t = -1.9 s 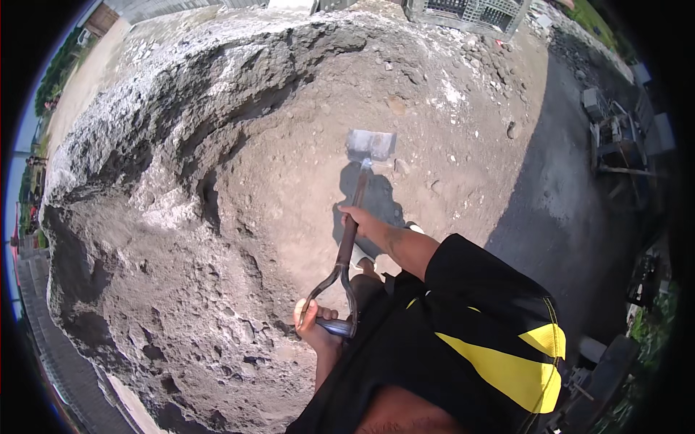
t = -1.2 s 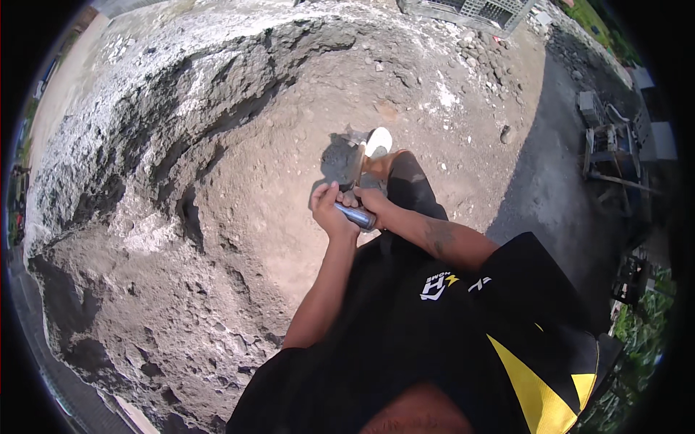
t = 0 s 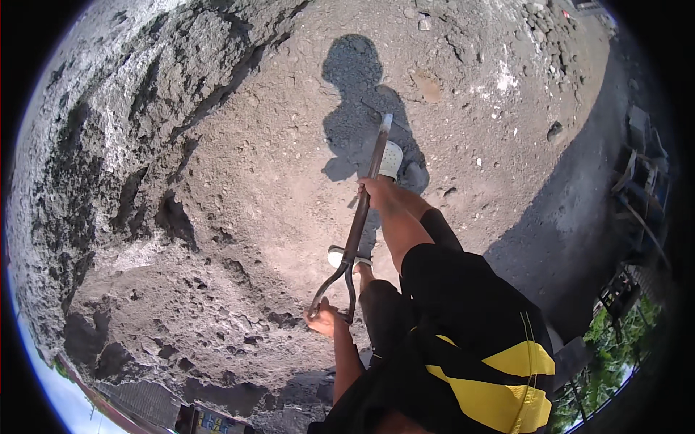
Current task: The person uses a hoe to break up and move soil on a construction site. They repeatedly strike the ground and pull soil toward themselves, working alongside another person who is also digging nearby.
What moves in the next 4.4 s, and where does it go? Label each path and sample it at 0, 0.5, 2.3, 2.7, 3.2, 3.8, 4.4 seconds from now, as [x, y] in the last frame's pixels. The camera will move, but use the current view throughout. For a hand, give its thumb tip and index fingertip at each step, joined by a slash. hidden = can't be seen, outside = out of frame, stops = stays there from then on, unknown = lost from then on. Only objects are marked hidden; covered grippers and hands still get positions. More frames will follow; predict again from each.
metal shovel with D-handle: [368, 187] [365, 224] [450, 279] [486, 351] [444, 347] [438, 384] [386, 398]
left hand: [324, 296]/[320, 303] [317, 345]/[313, 348] [378, 320]/[375, 313] [462, 361]/[458, 361] [404, 371]/[400, 374] [443, 389]/[443, 381] [410, 426]/[402, 423]
right hand: [356, 178]/[360, 181] [349, 217]/[353, 220] [412, 392]/[407, 392] [456, 367]/[457, 362] [470, 333]/[471, 326] [450, 314]/[450, 305] [383, 375]/[376, 369]

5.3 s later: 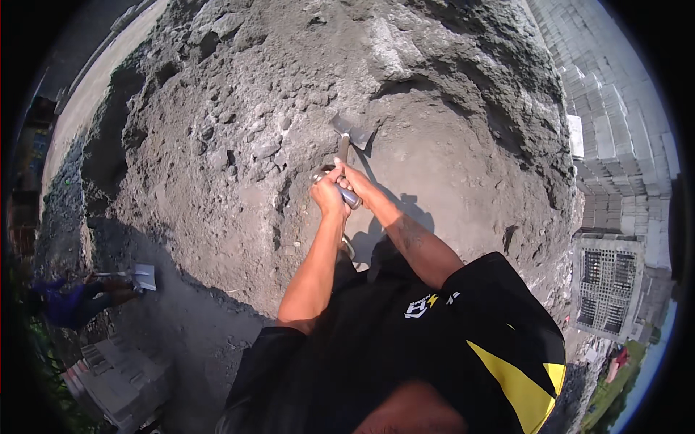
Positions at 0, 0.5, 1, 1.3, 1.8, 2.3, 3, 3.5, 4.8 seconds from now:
metal shovel with D-handle: [342, 157] [344, 110] [331, 126] [317, 142] [321, 146] [325, 142] [455, 307] [446, 413] [319, 173]
left hand: [334, 168]/[335, 175] [327, 125]/[333, 131] [306, 143]/[305, 149] [277, 178]/[278, 184] [254, 190]/[255, 193] [245, 178]/[240, 181] [433, 222]/[435, 218] [455, 380]/[465, 379] [302, 196]/[294, 194]
right hand: [336, 163]/[335, 181] [330, 121]/[329, 131] [383, 174]/[386, 176] [429, 220]/[434, 228] [334, 151]/[346, 162] [322, 145]/[321, 149] [454, 303]/[452, 302] [446, 409]/[444, 410] [324, 195]/[321, 206]

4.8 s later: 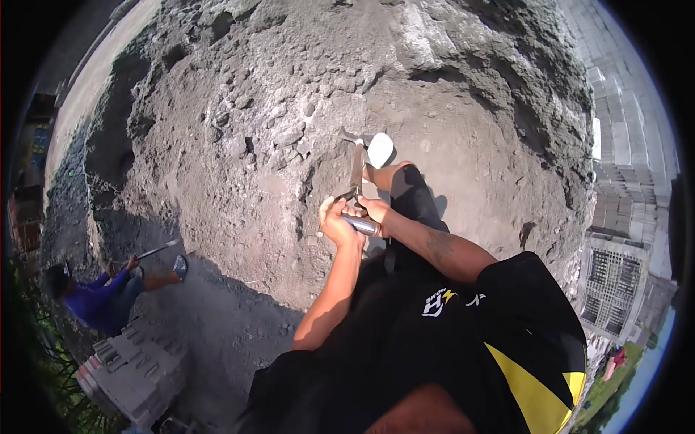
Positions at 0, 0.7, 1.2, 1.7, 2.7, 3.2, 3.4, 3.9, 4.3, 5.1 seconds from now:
metal shovel with D-handle: [356, 174] [350, 170] [363, 174] [361, 190] [429, 393] [433, 398] [416, 354] [336, 287] [326, 209] [319, 191]
left hand: [341, 202]/[332, 198] [335, 242]/[336, 243] [345, 254]/[342, 259] [306, 281]/[301, 284] [438, 370]/[441, 369] [431, 395]/[442, 394] [365, 402]/[373, 392] [299, 373]/[295, 370] [308, 240]/[301, 240] [307, 263]/[309, 265]
right hand: [358, 196]/[355, 207] [359, 189]/[374, 195] [355, 185]/[357, 188] [349, 203]/[349, 204] [432, 377]/[431, 377] [434, 379]/[431, 380] [418, 318]/[416, 320] [324, 265]/[325, 266] [336, 236]/[331, 238] [332, 195]/[342, 195]

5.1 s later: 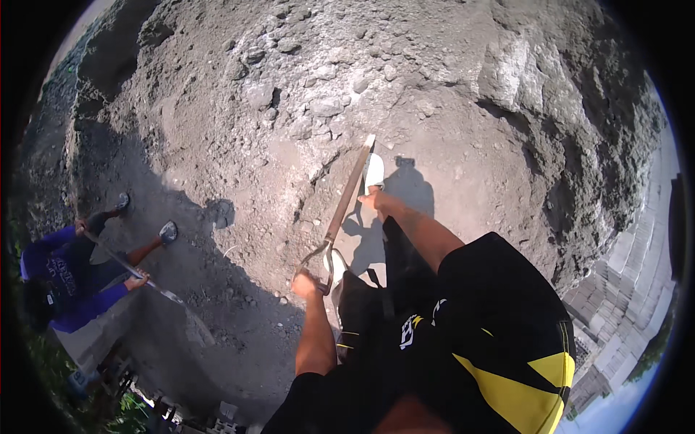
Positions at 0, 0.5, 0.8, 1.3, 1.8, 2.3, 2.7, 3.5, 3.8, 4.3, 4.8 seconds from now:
metal shovel with D-handle: [350, 189] [365, 186] [363, 201] [364, 280] [375, 387] [367, 408] [361, 400] [348, 364] [368, 363] [389, 391] [380, 371]
left hand: [309, 263]/[311, 267] [317, 288]/[316, 293] [288, 302]/[287, 306] [250, 302]/[244, 305] [381, 383]/[384, 377] [369, 423]/[376, 421] outside/[308, 433] [333, 395]/[334, 388] [356, 401]/[356, 393] [421, 404]/[418, 400] [389, 430]/[387, 431]
right hand: [361, 198]/[369, 199] [358, 186]/[357, 188] [354, 196]/[356, 198] [376, 252]/[376, 256] [382, 377]/[380, 377] [370, 390]/[369, 390] [380, 362]/[380, 365] [395, 358]/[398, 355] [417, 341]/[418, 340] [403, 333]/[394, 338] [376, 360]/[379, 362]

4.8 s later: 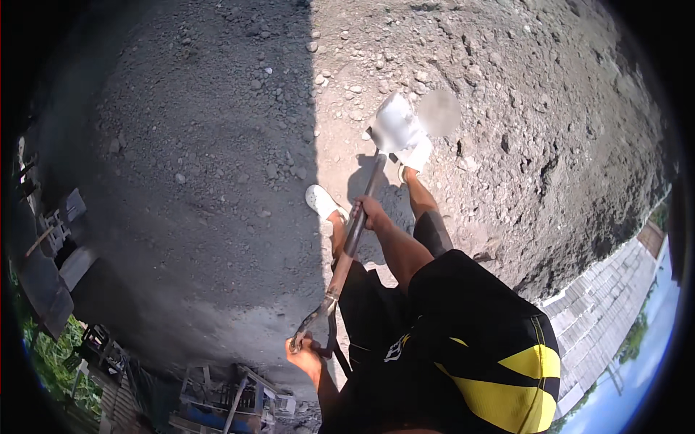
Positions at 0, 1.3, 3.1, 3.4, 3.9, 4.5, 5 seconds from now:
metal shovel with D-handle: [364, 206] [360, 144] [372, 207] [299, 195] [343, 191] [410, 198] [385, 236]
left hand: [304, 343]/[297, 344] [341, 284]/[340, 288] [340, 319]/[335, 320] [328, 337]/[328, 337] [235, 289]/[234, 287] [333, 247]/[333, 245] [337, 347]/[337, 349]
right hand: [349, 201]/[352, 205] [347, 157]/[356, 148] [362, 208]/[365, 210] [286, 234]/[288, 217] [318, 188]/[319, 191] [409, 185]/[409, 187] [366, 249]/[375, 246]

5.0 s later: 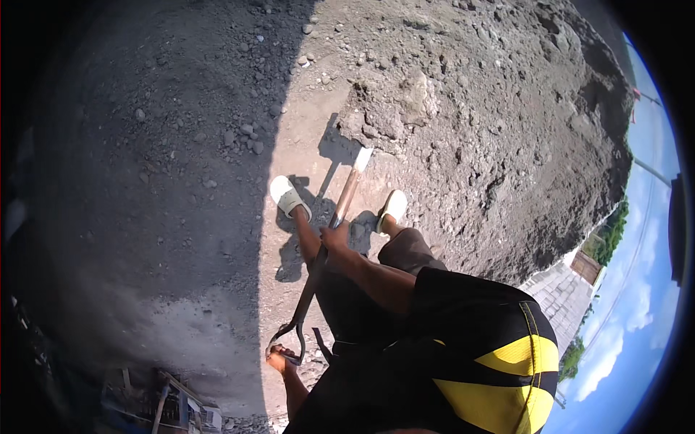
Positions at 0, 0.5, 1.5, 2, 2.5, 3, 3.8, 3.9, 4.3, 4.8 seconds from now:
metal shovel with D-handle: [338, 219] [285, 195] [386, 183] [300, 202] [276, 202] [382, 175] [350, 237] [331, 230] [241, 216] [388, 191]
left hand: [279, 347]/[279, 349] [259, 366]/[260, 370] [316, 240]/[316, 239] [332, 319]/[333, 319] [245, 368]/[243, 373] [327, 169]/[325, 168] [285, 333]/[271, 335] [293, 352]/[285, 353] [261, 391]/[260, 391] [343, 181]/[340, 182]
right hand: [318, 229]/[327, 228] [264, 216]/[273, 215] [382, 175]/[380, 176] [293, 209]/[296, 196] [257, 203]/[263, 208] [377, 167]/[375, 168] [339, 236]/[345, 237] [313, 247]/[324, 241] [252, 271]/[257, 254] [385, 182]/[384, 184]

